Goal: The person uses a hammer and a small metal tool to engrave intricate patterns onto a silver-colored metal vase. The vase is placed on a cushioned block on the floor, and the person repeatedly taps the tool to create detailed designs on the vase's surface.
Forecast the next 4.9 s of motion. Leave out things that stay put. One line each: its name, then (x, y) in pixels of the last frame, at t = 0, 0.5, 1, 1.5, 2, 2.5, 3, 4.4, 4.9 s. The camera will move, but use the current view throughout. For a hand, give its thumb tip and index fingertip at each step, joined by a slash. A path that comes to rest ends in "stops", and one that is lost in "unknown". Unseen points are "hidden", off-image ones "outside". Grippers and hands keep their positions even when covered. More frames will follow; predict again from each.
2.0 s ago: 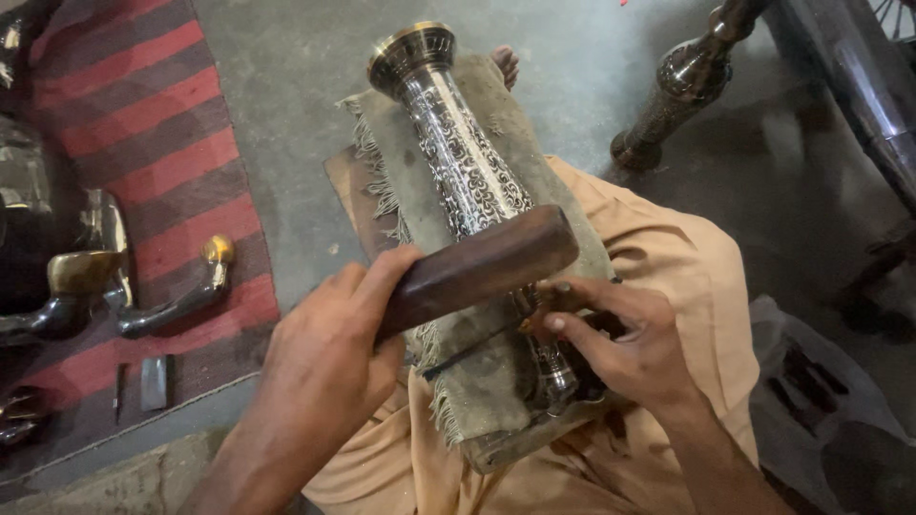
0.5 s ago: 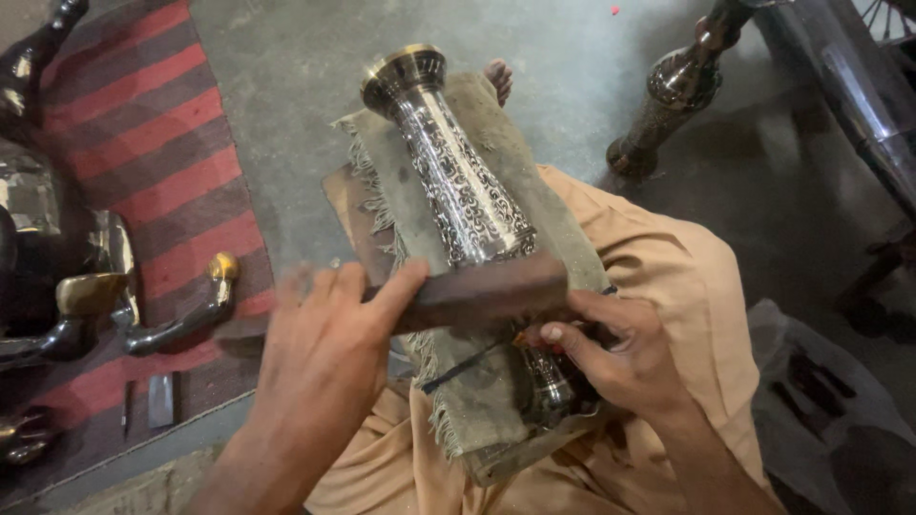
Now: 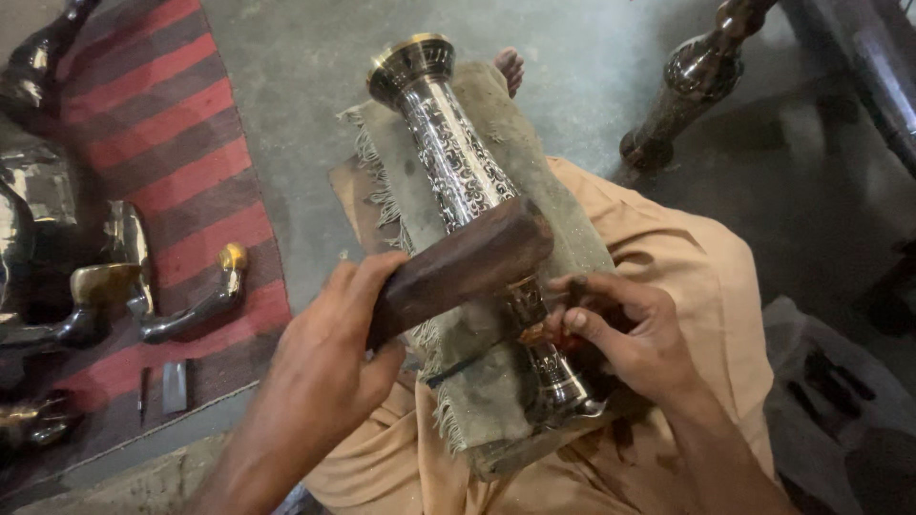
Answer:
dark wooden mallet stick: (408, 292) (443, 270) (417, 274) (423, 290) (438, 263) (418, 273) (431, 240) (376, 351) (366, 351)
small metal engraving chisel: (564, 305) (563, 306) (560, 306) (555, 317) (560, 301) (558, 303) (556, 296) (649, 244) (540, 296)
left hand: (390, 345)/(395, 262) (414, 336)/(441, 224) (388, 291)/(432, 219) (396, 312)/(444, 237) (404, 306)/(440, 228) (398, 292)/(444, 222) (393, 267)/(441, 196) (613, 381)/(624, 367) (390, 352)/(353, 306)
right hand: (569, 317)/(557, 285) (570, 320)/(559, 292) (567, 316)/(557, 285) (558, 324)/(553, 298) (564, 316)/(552, 286) (562, 316)/(548, 291) (564, 311)/(550, 282) (650, 248)/(644, 226) (542, 322)/(530, 284)

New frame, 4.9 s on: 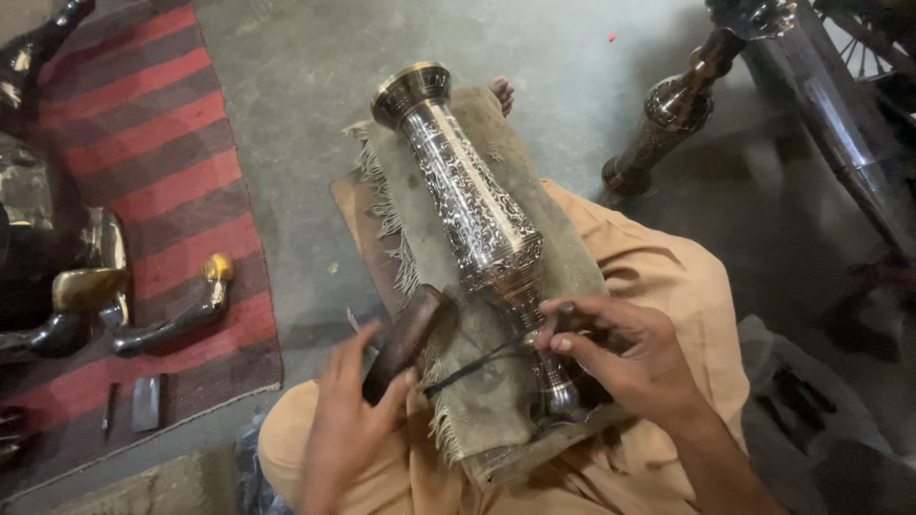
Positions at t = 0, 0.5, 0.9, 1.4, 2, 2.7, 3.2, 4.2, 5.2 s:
dark wooden mallet stick: (386, 372) (388, 398) (387, 366) (381, 344) (388, 346) (403, 324) (409, 313) (425, 292) (439, 293)
small metal engraving chisel: (557, 320) (523, 337) (520, 333) (517, 328) (519, 328) (522, 328) (525, 318) (550, 306) (551, 311)
left hand: (408, 373)/(372, 327) (408, 418)/(392, 364) (381, 393)/(400, 312) (371, 383)/(381, 297) (371, 365)/(393, 296) (390, 360)/(400, 284) (402, 354)/(403, 275) (407, 348)/(416, 252) (397, 340)/(434, 256)
right hand: (558, 345)/(547, 309) (532, 352)/(520, 314) (533, 357)/(523, 326) (534, 345)/(528, 304) (538, 343)/(536, 320) (539, 336)/(539, 314) (540, 335)/(532, 303) (555, 326)/(545, 292) (559, 327)/(552, 296)

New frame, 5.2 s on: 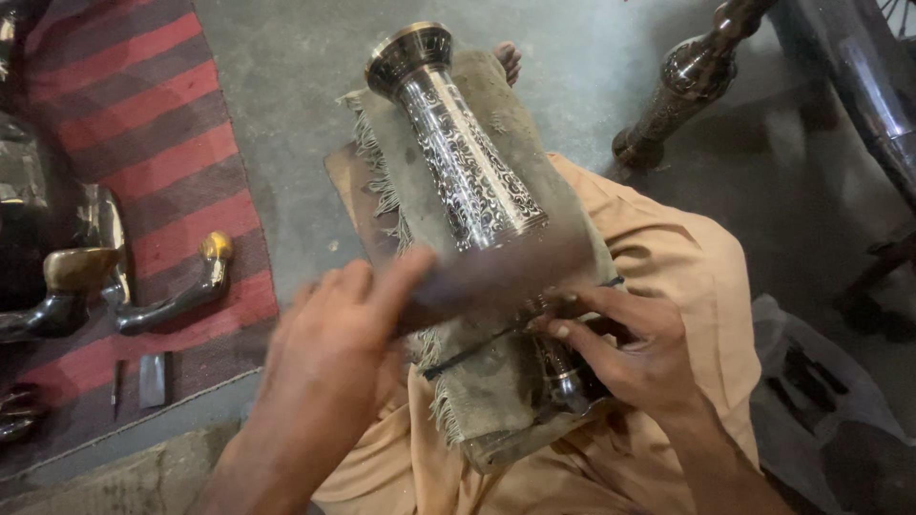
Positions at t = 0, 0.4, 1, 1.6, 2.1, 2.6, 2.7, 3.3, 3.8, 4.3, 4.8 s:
dark wooden mallet stick: (429, 298) (436, 296) (437, 281) (422, 273) (404, 285) (432, 280) (456, 255) (460, 260) (471, 261) (444, 271) (459, 251)
small metal engraving chisel: (552, 310) (552, 313) (556, 309) (555, 309) (575, 302) (565, 314) (570, 307) stops
left hand: (386, 345)/(423, 256) (393, 333)/(429, 258) (417, 338)/(428, 245) (414, 326)/(414, 226) (421, 324)/(386, 262) (399, 288)/(458, 231) (422, 301)/(459, 207) (434, 318)/(446, 234) (440, 318)/(465, 227) (400, 277)/(459, 224) (424, 297)/(464, 201)
right hand: (561, 328)/(554, 295) (564, 325)/(561, 291) (563, 326)/(561, 290) (563, 327)/(556, 294) (577, 317)/(563, 288) (572, 328)/(563, 302) (574, 324)/(568, 294) (575, 324)/(567, 295) (576, 322)/(568, 294) (572, 321)/(562, 306) (577, 316)/(566, 292)

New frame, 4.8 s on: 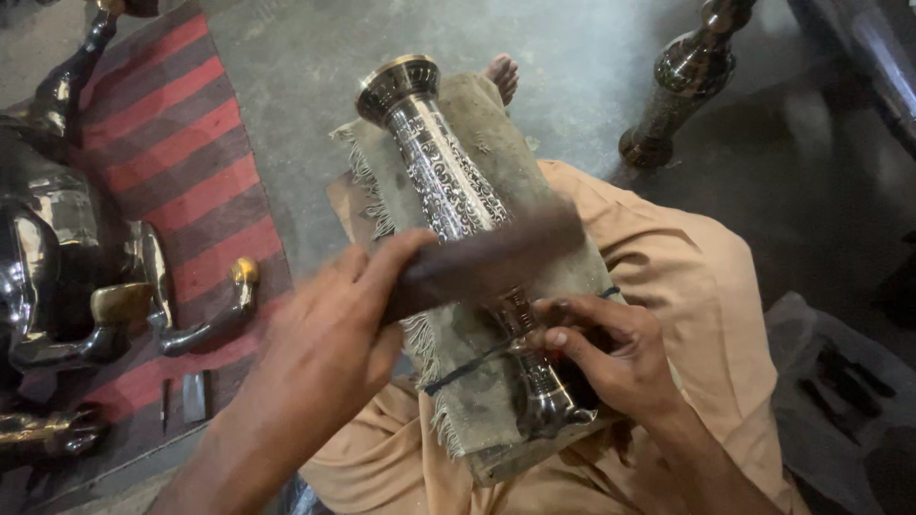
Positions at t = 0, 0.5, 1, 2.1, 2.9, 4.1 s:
dark wooden mallet stick: (412, 285) (364, 313) (348, 396) (346, 403) (309, 393) (335, 361)
small metal engraving chisel: (548, 320) (580, 305) (584, 289) (506, 346) (496, 336) (498, 340)
left hand: (391, 326)/(421, 235) (356, 363)/(350, 282) (490, 416)/(477, 382) (377, 411)/(366, 372) (315, 409)/(339, 330) (335, 375)/(345, 312)
right hand: (554, 333)/(542, 310) (581, 310)/(569, 290) (581, 291)/(581, 257) (511, 361)/(496, 323) (496, 354)/(491, 323) (505, 350)/(502, 321)

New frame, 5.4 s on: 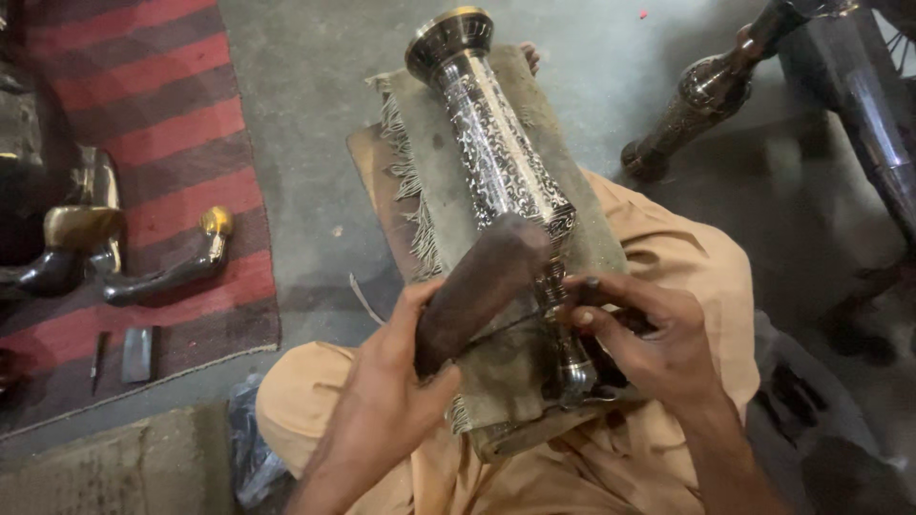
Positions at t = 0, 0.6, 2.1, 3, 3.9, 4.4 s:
dark wooden mallet stick: (447, 326) (428, 273) (466, 257) (492, 245) (510, 233) (501, 230)
small metal engraving chisel: (581, 296) (586, 297) (583, 300) (602, 289) stops
left hand: (454, 365)/(440, 276) (406, 313)/(436, 231) (455, 299)/(485, 204) (466, 297)/(504, 195) (479, 287)/(517, 181) (479, 286)/(510, 197)

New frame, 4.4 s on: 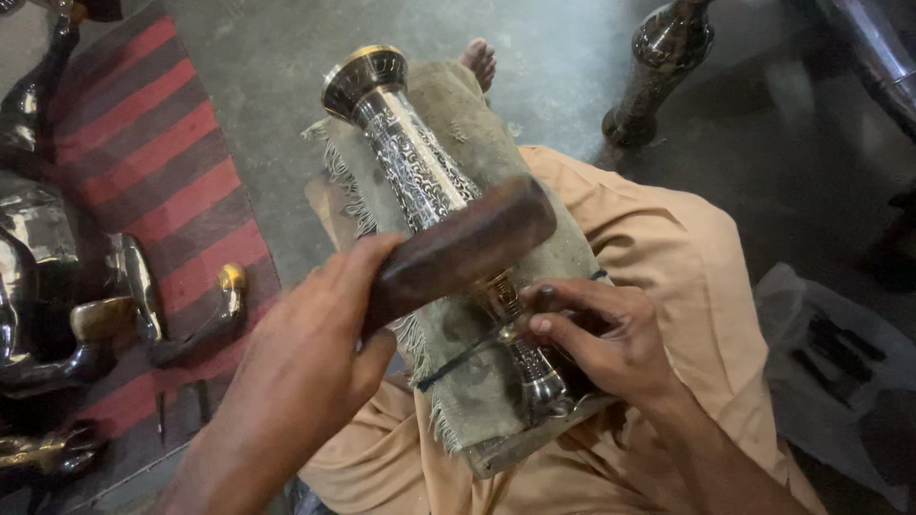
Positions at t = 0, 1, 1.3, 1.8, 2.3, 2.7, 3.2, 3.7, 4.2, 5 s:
dark wooden mallet stick: (396, 279) (384, 272) (371, 295) (351, 414) (393, 414) (383, 381) (350, 336) (358, 319) (363, 315) (368, 297)
small metal engraving chisel: (537, 305) (530, 303) (527, 307) (543, 263) (483, 253) (476, 254) hidden hidden hidden hidden
left hand: (387, 337)/(395, 246) (372, 320)/(395, 222) (357, 302)/(403, 237) (386, 413)/(349, 379) (421, 418)/(386, 390) (403, 398)/(356, 351) (341, 361)/(325, 290) (354, 362)/(319, 287) (345, 340)/(328, 279) (351, 328)/(338, 267)
right hand: (538, 323)/(530, 294) (532, 320)/(520, 294) (532, 320)/(519, 305) (540, 278)/(531, 255) (488, 271)/(463, 236) (484, 269)/(464, 243) (493, 264)/(479, 244) (478, 265)/(462, 237) (486, 254)/(474, 239) (487, 252)/(484, 243)

